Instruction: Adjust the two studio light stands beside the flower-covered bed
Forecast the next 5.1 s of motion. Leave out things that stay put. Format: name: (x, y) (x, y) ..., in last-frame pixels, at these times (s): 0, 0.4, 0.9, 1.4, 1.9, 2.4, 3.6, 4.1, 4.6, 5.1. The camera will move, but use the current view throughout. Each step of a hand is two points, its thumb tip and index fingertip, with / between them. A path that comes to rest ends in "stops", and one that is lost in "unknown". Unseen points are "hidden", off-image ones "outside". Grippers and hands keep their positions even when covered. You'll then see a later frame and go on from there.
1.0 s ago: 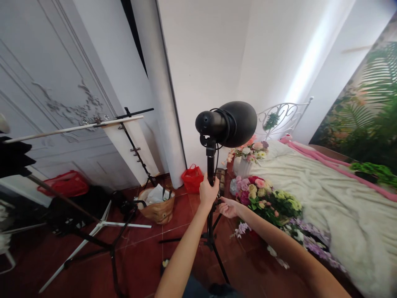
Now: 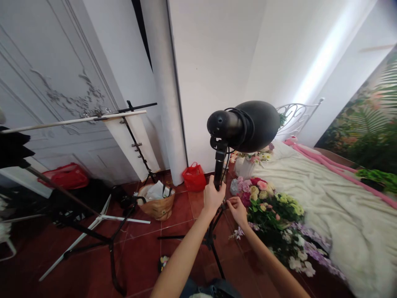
black dome lamp on tripod stand: (220, 161) (220, 160) (220, 160) (220, 159) (234, 73) (224, 119) stops
left hand: (223, 182)/(220, 180) (225, 182)/(222, 179) (215, 209)/(213, 198) (219, 200)/(220, 200) stops
right hand: (227, 202)/(227, 202) (230, 204)/(225, 214) (217, 218)/(221, 198) (208, 193)/(210, 193) (210, 155)/(212, 152) (209, 175)/(212, 173) (226, 208)/(225, 199) (225, 201)/(222, 202) (218, 197)/(219, 203) (227, 215)/(222, 206)

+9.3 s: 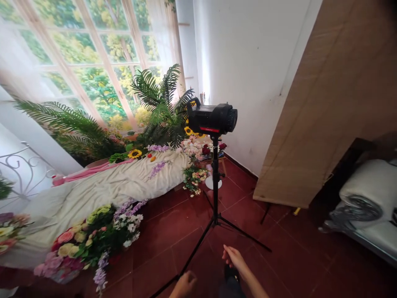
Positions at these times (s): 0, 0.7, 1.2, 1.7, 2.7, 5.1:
black red-striped LED light on tripod stand: (215, 147) (213, 145) (211, 148) (211, 148) (212, 148) (211, 138)
left hand: (203, 268)/(203, 268) (226, 140)/(225, 145) (223, 141)/(222, 148) (222, 142)/(221, 148) (221, 144)/(221, 148) (220, 163)/(220, 164)
right hand: (222, 245)/(224, 255) (228, 168)/(230, 172) (227, 167)/(231, 174) (226, 173)/(227, 173) (228, 180)/(225, 177) (213, 156)/(215, 146)

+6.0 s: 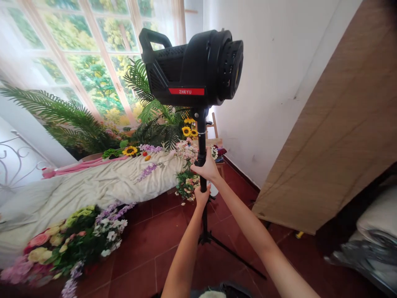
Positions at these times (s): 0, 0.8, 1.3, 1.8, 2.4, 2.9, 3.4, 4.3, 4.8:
right hand: (192, 164)/(200, 150) (194, 166)/(203, 148) (213, 200)/(214, 204) (218, 199)/(220, 198) (216, 197)/(219, 193) (215, 196)/(216, 190) (213, 200)/(216, 191) (215, 199)/(217, 193) (213, 200)/(219, 192)

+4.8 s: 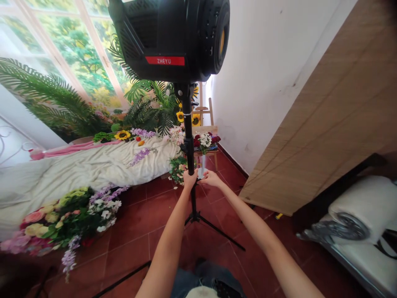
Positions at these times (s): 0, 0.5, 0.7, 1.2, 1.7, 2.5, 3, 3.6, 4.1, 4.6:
black red-striped LED light on tripod stand: (187, 113) (185, 115) (180, 117) (163, 198) hidden hidden hidden hidden hidden hidden
left hand: (198, 169)/(197, 176) (190, 187)/(191, 184) (174, 244)/(174, 246) outside unknown
right hand: (198, 184)/(204, 177) (197, 185)/(201, 182) (194, 189)/(200, 188) outside/(98, 291) outside outside outside outside outside unknown

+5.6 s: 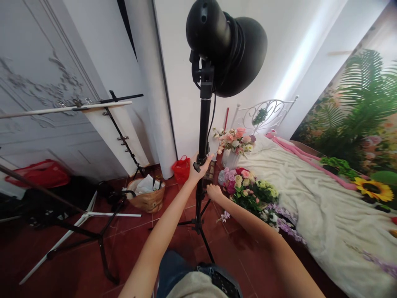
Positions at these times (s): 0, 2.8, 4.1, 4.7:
black dome lamp on tripod stand: (205, 112) (206, 119) (203, 148) (203, 149)
left hand: (212, 157)/(209, 160) (204, 186)/(203, 188) stops
right hand: (209, 190)/(208, 189) (192, 169)/(198, 157) (200, 192)/(200, 178) (208, 186)/(207, 186)

